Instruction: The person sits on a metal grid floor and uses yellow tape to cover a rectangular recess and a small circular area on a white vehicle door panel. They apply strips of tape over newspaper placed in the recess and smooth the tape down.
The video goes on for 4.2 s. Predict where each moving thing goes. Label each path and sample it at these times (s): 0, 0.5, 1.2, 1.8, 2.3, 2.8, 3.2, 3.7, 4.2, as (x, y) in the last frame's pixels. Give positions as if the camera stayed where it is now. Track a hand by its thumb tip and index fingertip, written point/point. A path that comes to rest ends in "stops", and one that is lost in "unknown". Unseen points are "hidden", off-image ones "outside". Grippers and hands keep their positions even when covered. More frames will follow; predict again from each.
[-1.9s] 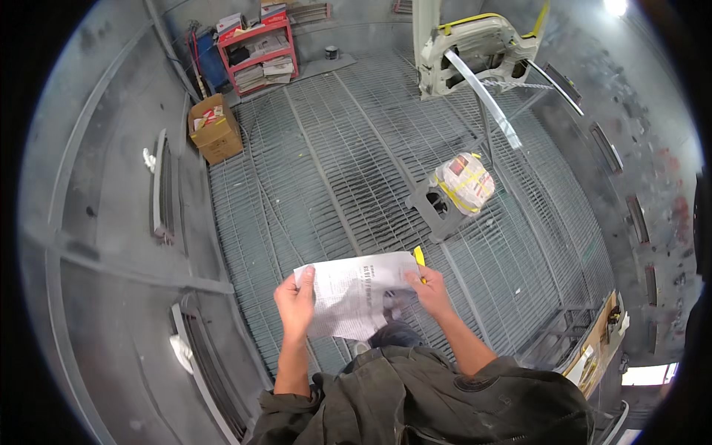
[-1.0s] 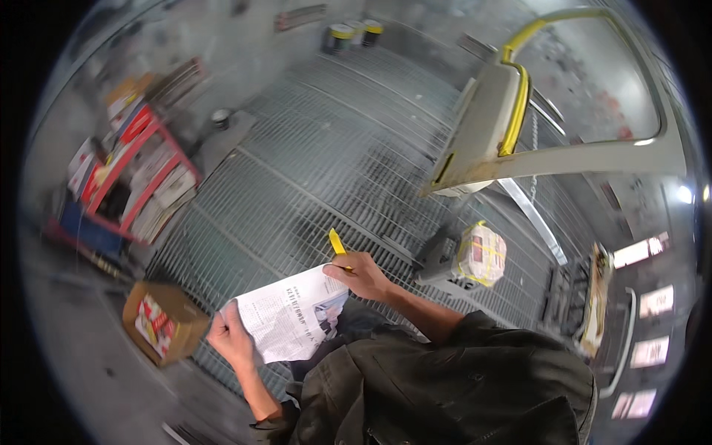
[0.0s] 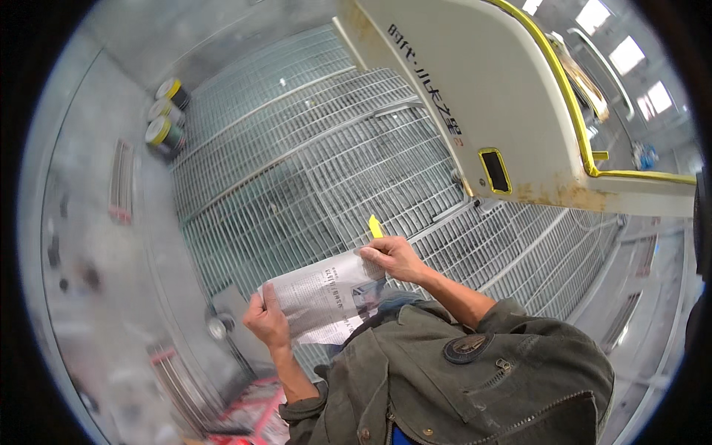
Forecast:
newspaper sheet: (324, 297) (336, 181) (337, 167) (345, 176) (350, 182) (349, 191) (352, 201) stops
yellow masking tape roll: (376, 228) (412, 175) (387, 177) (385, 188) (388, 195) (385, 213) (384, 229) (388, 229) (375, 199)
left hand: (266, 283)/(266, 310) (316, 135)/(303, 149) (335, 135)/(325, 140) (346, 150)/(345, 154) (351, 162)/(348, 162) (351, 168)/(346, 167) (357, 178)/(353, 176) (363, 163)/(365, 160) (367, 194)/(374, 192)
right hand: (362, 253)/(359, 254) (388, 174)/(386, 189) (370, 168)/(370, 177) (371, 183)/(371, 188) (375, 189)/(375, 194) (373, 203)/(373, 209) (373, 218)/(372, 222) (378, 222)/(383, 224) (362, 206)/(382, 190)

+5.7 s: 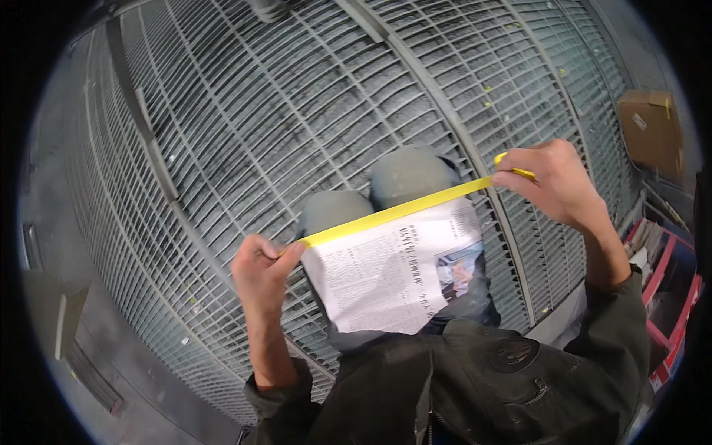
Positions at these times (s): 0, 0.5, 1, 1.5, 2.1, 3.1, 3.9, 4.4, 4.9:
newspaper sheet: (389, 269) (389, 269) (389, 269) (389, 269) (394, 267) (396, 263) (392, 265) (363, 289) (272, 389)
yellow masking tape roll: (512, 166) (509, 177) (504, 178) (505, 178) (512, 178) (488, 175) (503, 176) (540, 165) (522, 18)
left hand: (296, 245)/(273, 255) (288, 246)/(266, 255) (287, 246)/(263, 255) (288, 246)/(269, 253) (379, 284)/(343, 224) (405, 290)/(379, 225) (382, 229)/(373, 221) (339, 291)/(325, 279) outside/(179, 412)
right hand: (501, 179)/(509, 173) (489, 183)/(501, 180) (484, 184)/(495, 181) (484, 184)/(496, 181) (490, 184)/(503, 181) (468, 183)/(477, 180) (480, 184)/(488, 180) (517, 179)/(518, 167) outside

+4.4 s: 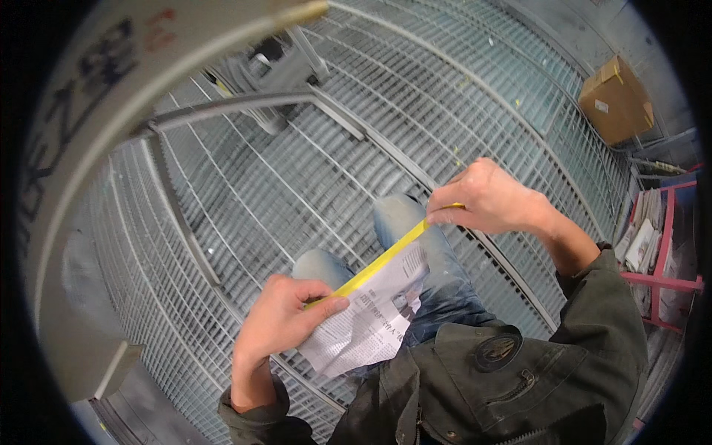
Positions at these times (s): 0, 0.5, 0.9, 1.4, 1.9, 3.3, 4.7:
newspaper sheet: (365, 311) (302, 359) (280, 354) (264, 310) (270, 285) (341, 24) outside
yellow masking tape roll: (451, 207) (372, 162) (246, 189) (263, 141) (326, 156) (406, 144) outside
left hand: (344, 303)/(337, 302) (261, 354)/(255, 355) (269, 295)/(254, 299) (223, 302)/(223, 296) (240, 299)/(242, 282) (288, 13)/(272, 14) outside
right hand: (435, 221)/(438, 213) (376, 138)/(362, 137) (263, 276)/(221, 250) (284, 215)/(281, 194) (310, 231)/(313, 216) (409, 168)/(372, 146) outside

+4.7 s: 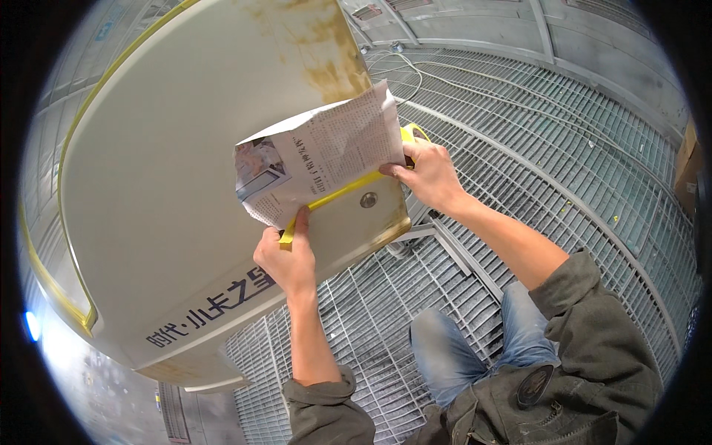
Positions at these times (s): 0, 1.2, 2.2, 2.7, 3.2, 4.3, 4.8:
newspaper sheet: (319, 156) (310, 154) (321, 142) (296, 136) (344, 213) stops
yellow masking tape roll: (414, 138) (409, 137) (420, 162) (409, 168) (412, 164) (407, 148) (407, 146)
left hand: (303, 209)/(292, 232) (369, 230)/(360, 196) (340, 207)/(352, 188) (389, 147)/(403, 132) (353, 156)/(353, 152) stops
right hand: (383, 169)/(388, 157) (374, 169)/(387, 161) (364, 191)/(379, 158) (357, 186)/(371, 170) (360, 183)/(376, 172) (363, 172)/(381, 172) (364, 169)/(377, 172)

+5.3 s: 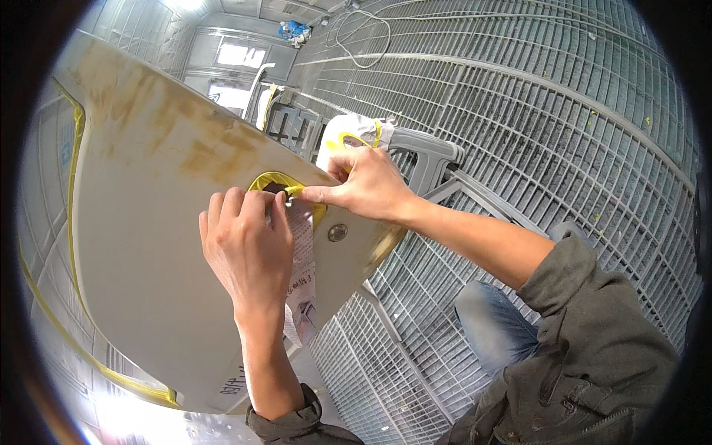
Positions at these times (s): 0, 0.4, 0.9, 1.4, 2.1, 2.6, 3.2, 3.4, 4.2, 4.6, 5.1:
newspaper sheet: (300, 267) (304, 264) (306, 271) (291, 263) (313, 252) (307, 303) (284, 280) (292, 255) (309, 241) stops
yellow masking tape roll: (352, 147) (338, 136) (336, 141) (328, 136) (365, 108) (182, 293) (199, 275) (196, 273) (204, 236) (211, 228) (219, 212)
left hand: (277, 196)/(267, 204) (287, 192)/(280, 190) (285, 190)/(278, 192) (246, 207)/(239, 202) (321, 327)/(279, 316) (321, 324)/(291, 284) (299, 260)/(309, 245) (281, 256)/(298, 248) (285, 255)/(297, 253) (287, 258)/(301, 258) (271, 260)/(284, 266)
right hand: (304, 197)/(337, 187) (303, 193)/(328, 179) (299, 191)/(325, 182) (284, 186)/(330, 178) (340, 170)/(329, 151) (243, 332)/(228, 303) (254, 274)/(241, 283) (254, 274)/(240, 280) (259, 256)/(248, 245) (259, 254)/(254, 244) (270, 243)/(262, 238)

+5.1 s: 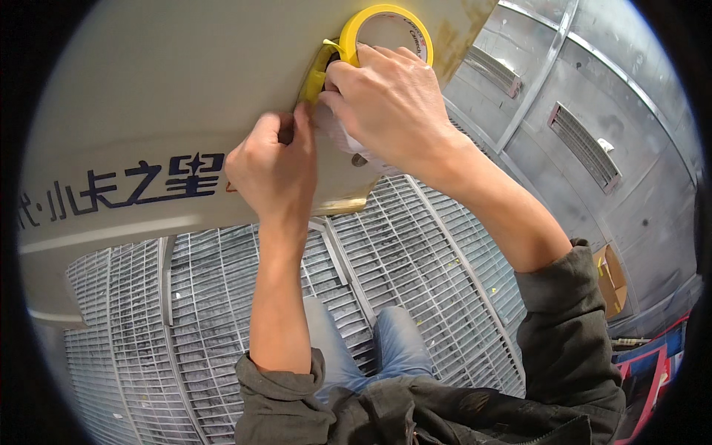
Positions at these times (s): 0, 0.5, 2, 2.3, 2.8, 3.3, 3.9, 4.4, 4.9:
newspaper sheet: (347, 139) (325, 134) (358, 153) (358, 153) (345, 127) (322, 106) (351, 112) (353, 76) (379, 138)
yellow masking tape roll: (386, 42) (388, 51) (496, 149) (461, 158) (484, 70) (496, 76) (448, 86) (461, 13) (437, 170)
left hand: (302, 107)/(293, 126) (301, 88)/(287, 109) (285, 125)/(264, 144) (313, 129)/(355, 101) (267, 104)/(300, 95) (297, 58)/(310, 50) (326, 150)/(318, 91) (303, 81)/(299, 67) (419, 165)/(467, 134)
right hand: (344, 100)/(350, 90) (332, 97)/(351, 96) (459, 157)/(456, 152) (409, 190)/(421, 156) (434, 99)/(438, 92) (416, 109)/(438, 84) (393, 119)/(400, 128) (398, 14)/(397, 26) (407, 156)/(407, 145)

